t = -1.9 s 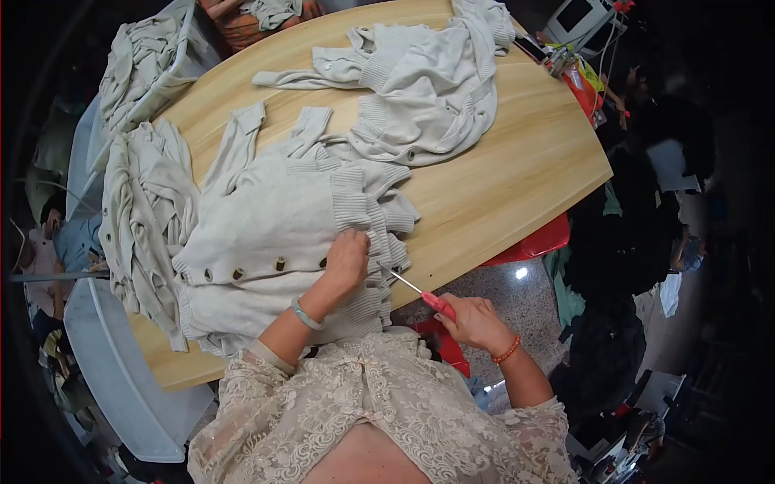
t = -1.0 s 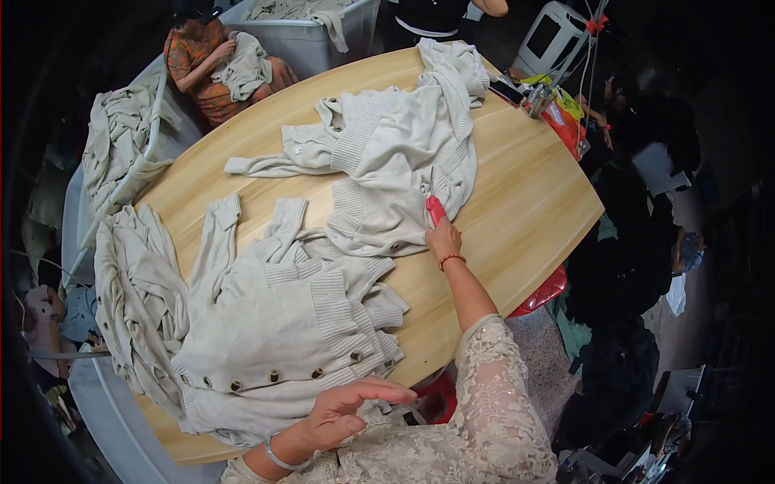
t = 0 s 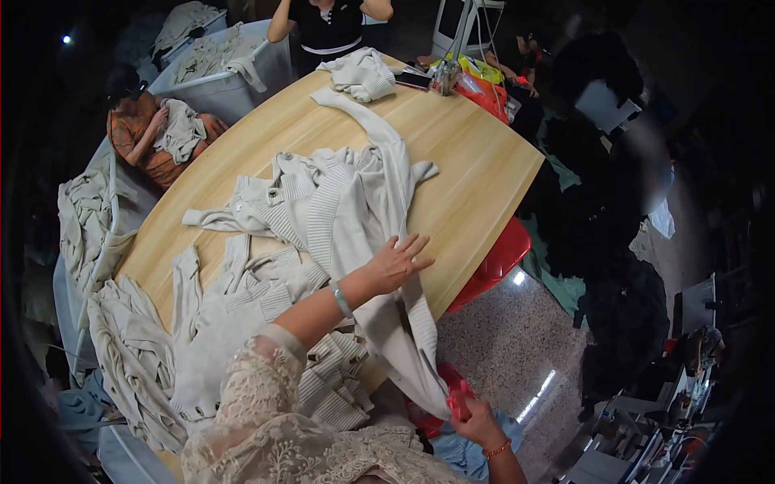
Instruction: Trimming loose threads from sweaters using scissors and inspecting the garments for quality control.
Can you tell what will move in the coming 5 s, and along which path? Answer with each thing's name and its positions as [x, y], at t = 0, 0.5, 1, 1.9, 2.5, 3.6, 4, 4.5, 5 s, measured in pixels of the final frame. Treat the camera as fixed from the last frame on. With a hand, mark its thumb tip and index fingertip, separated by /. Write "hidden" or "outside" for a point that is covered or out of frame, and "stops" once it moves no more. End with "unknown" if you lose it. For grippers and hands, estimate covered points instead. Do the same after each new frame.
red-handled thread trimmer: [453, 390] [540, 360] [659, 204] [542, 48] [242, 327] [229, 386] [235, 423] [288, 395] [315, 313]
light grey buttoned cardigan: [385, 278] [424, 299] [407, 252] [358, 303] [224, 396] [225, 410] [229, 398] [211, 440] [244, 413]
left hand: [407, 271]/[432, 258] [408, 189]/[401, 187] [216, 101]/[86, 53] [63, 357]/[126, 371] [235, 431]/[228, 422] [208, 439]/[207, 426] [209, 432]/[205, 423] outside [181, 430]/[184, 428]
right hand: [451, 414]/[452, 403] [523, 383]/[525, 382] [613, 225]/[608, 228] [509, 95]/[495, 73] [260, 358]/[263, 346] [249, 419]/[244, 398] [253, 451]/[245, 433] [281, 416]/[285, 395] [335, 350]/[346, 336]

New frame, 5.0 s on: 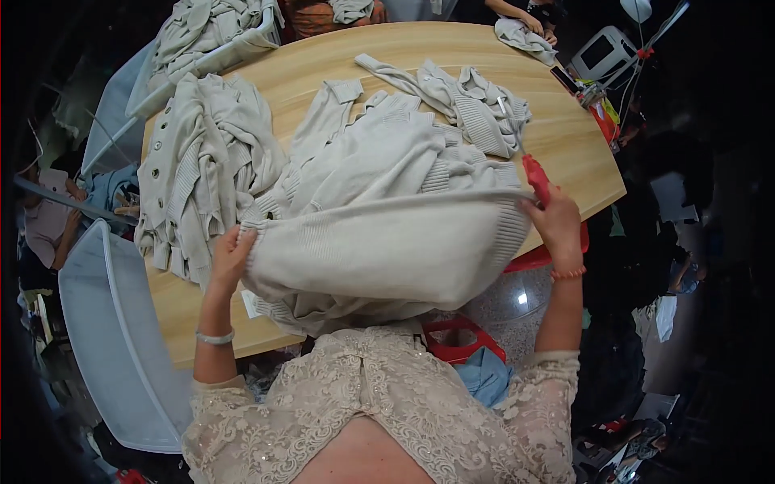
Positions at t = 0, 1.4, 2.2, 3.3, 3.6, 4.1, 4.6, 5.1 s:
red-handled thread trimmer: [532, 169] [434, 308] [541, 258] [467, 204] [463, 281] [505, 286] [520, 263] [434, 251]
light grey buttoned cardigan: [375, 236] [368, 221] stops
left hand: [250, 237]/[252, 237] [405, 341]/[418, 347] [350, 462]/[407, 431] [328, 450]/[389, 421] [335, 420]/[383, 399] [427, 288]/[435, 265] [458, 248]/[464, 219] [458, 249]/[469, 218]
right hand: [530, 203]/[540, 198] [436, 286]/[446, 274] [512, 252]/[525, 236] [458, 236]/[474, 201] [477, 282]/[482, 262] [510, 296]/[510, 283] [531, 282]/[533, 272] [460, 265]/[460, 254]

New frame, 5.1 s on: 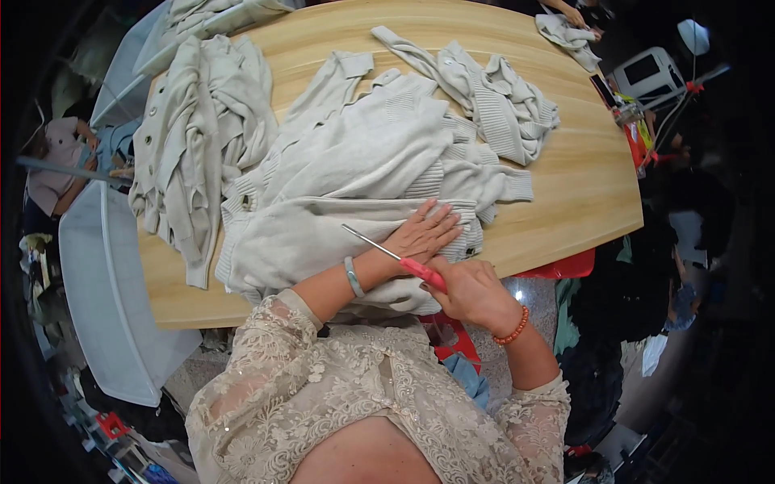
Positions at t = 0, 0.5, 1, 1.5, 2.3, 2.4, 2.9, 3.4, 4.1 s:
red-handled thread trimmer: [409, 265] [430, 278] [309, 270] [318, 286] [458, 72] [437, 61] [367, 79] [543, 170] [361, 288]
light grey buttoned cardigan: [345, 212] [345, 212] [351, 207] [349, 201] [362, 197] [368, 196] [357, 209] [360, 198] [344, 216]
left hand: [442, 258]/[461, 227] [346, 238]/[326, 194] [256, 226]/[248, 211] [265, 220]/[265, 212] [275, 174]/[270, 167] [276, 185]/[272, 169] [280, 229]/[288, 204] [247, 240]/[249, 224] [264, 247]/[265, 239]
right hand: [435, 286]/[438, 273] [441, 297]/[447, 286] [336, 291]/[336, 274] [343, 308]/[345, 292] [447, 91]/[455, 106] [424, 81]/[437, 92] [380, 93]/[382, 93] [541, 194]/[551, 196] [387, 308]/[389, 291]

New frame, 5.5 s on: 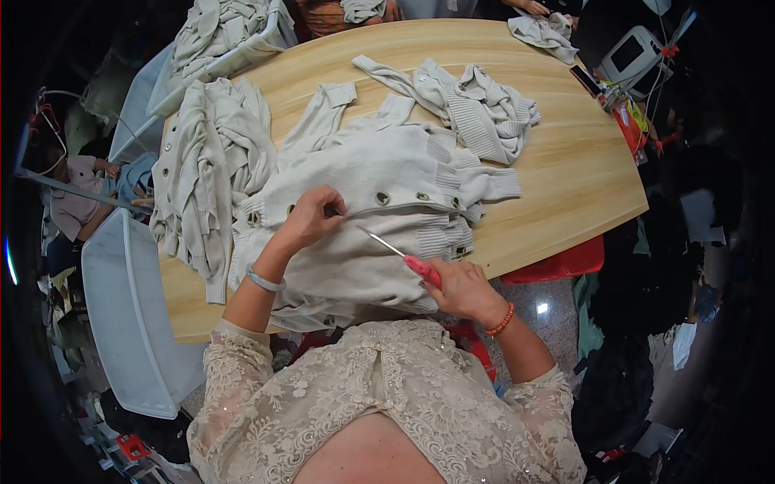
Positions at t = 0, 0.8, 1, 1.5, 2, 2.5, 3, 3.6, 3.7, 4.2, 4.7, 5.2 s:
red-handled thread trimmer: [413, 263] [467, 250] [485, 245] [482, 254] [507, 256] [496, 268] [522, 324] [474, 430] [468, 427] [477, 407] [480, 418] hidden
left hand: [342, 218]/[340, 210] [392, 209]/[392, 200] [418, 207]/[420, 193] [410, 224]/[414, 214] [446, 217]/[451, 212] [451, 217]/[450, 214] [350, 229]/[362, 205] [331, 219]/[346, 202] [323, 218]/[339, 200] [309, 236]/[325, 215] [264, 218]/[266, 196] [252, 205]/[255, 192]
right hand: [428, 282]/[431, 266] [464, 278]/[466, 264] [477, 272]/[480, 260] [479, 285]/[484, 274] [502, 284]/[506, 274] [490, 294]/[496, 285] [504, 322]/[511, 317] [487, 436]/[484, 432] [482, 435]/[477, 431] [454, 399]/[456, 402] [478, 324]/[487, 316] [461, 211]/[460, 196]

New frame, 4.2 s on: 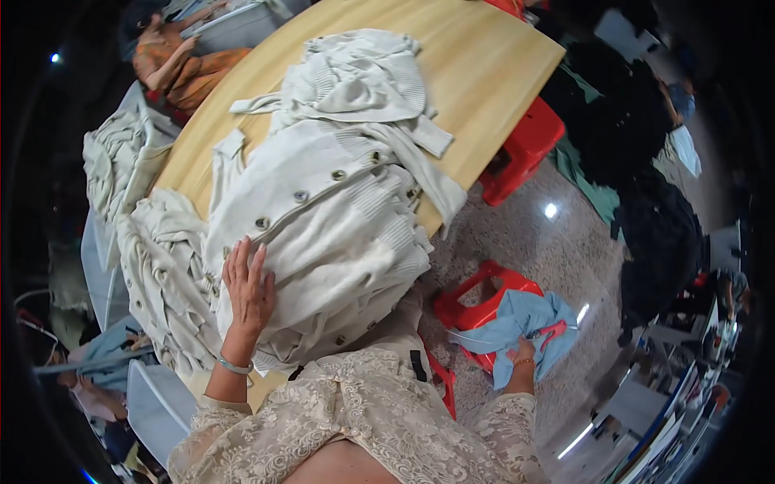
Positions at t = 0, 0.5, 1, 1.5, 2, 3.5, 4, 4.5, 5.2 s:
light grey buttoned cardigan: [317, 224] [309, 225] [307, 240] [308, 235] [306, 246] [281, 235] [288, 230] [289, 229] [294, 232]
left hand: [266, 273]/[262, 244] [228, 285]/[216, 265] [211, 280]/[207, 268] [227, 307]/[217, 296] [246, 317]/[231, 312] [250, 288]/[249, 285] [243, 259]/[234, 248] [250, 266]/[252, 265] [259, 279]/[254, 266]
right hand: [523, 337]/[528, 339] [487, 252]/[490, 239] [388, 160]/[377, 148] [374, 155]/[363, 140] [379, 182]/[378, 167] [256, 285]/[256, 279] [269, 281]/[266, 277] [262, 277]/[249, 270] [267, 272]/[250, 265]

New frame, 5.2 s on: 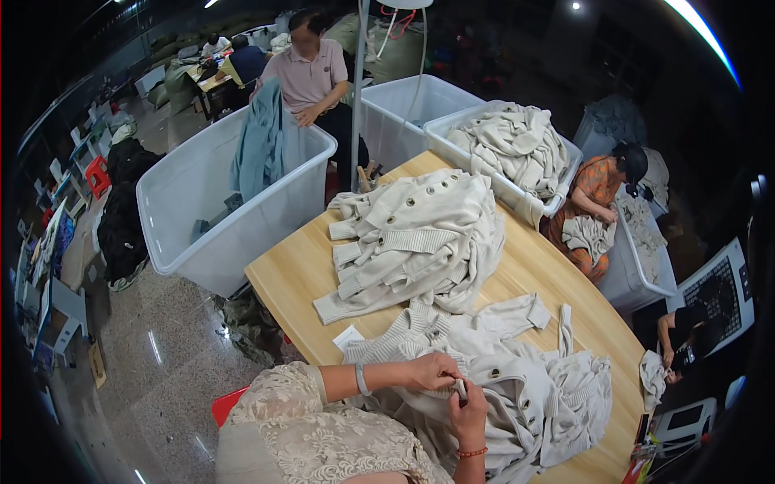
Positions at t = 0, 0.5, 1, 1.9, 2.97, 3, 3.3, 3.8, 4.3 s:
light grey buttoned cardigan: [472, 393] [467, 383] [485, 392] [496, 398] [483, 394] [481, 394] [491, 393] [495, 414] [500, 414]
left hand: [450, 385]/[460, 379] [439, 356]/[444, 355] [477, 375]/[487, 366] [464, 387]/[470, 382] [456, 371]/[458, 365] [453, 370]/[455, 362] [496, 390]/[507, 381] [488, 399]/[486, 397] [475, 386]/[481, 389]
right hand: [457, 395]/[464, 380] [449, 390]/[452, 384] [458, 401]/[462, 401] [463, 393]/[478, 387] [469, 406]/[473, 406] [472, 411]/[475, 411] [477, 417]/[483, 415] [475, 410]/[496, 403] [478, 404]/[486, 396]

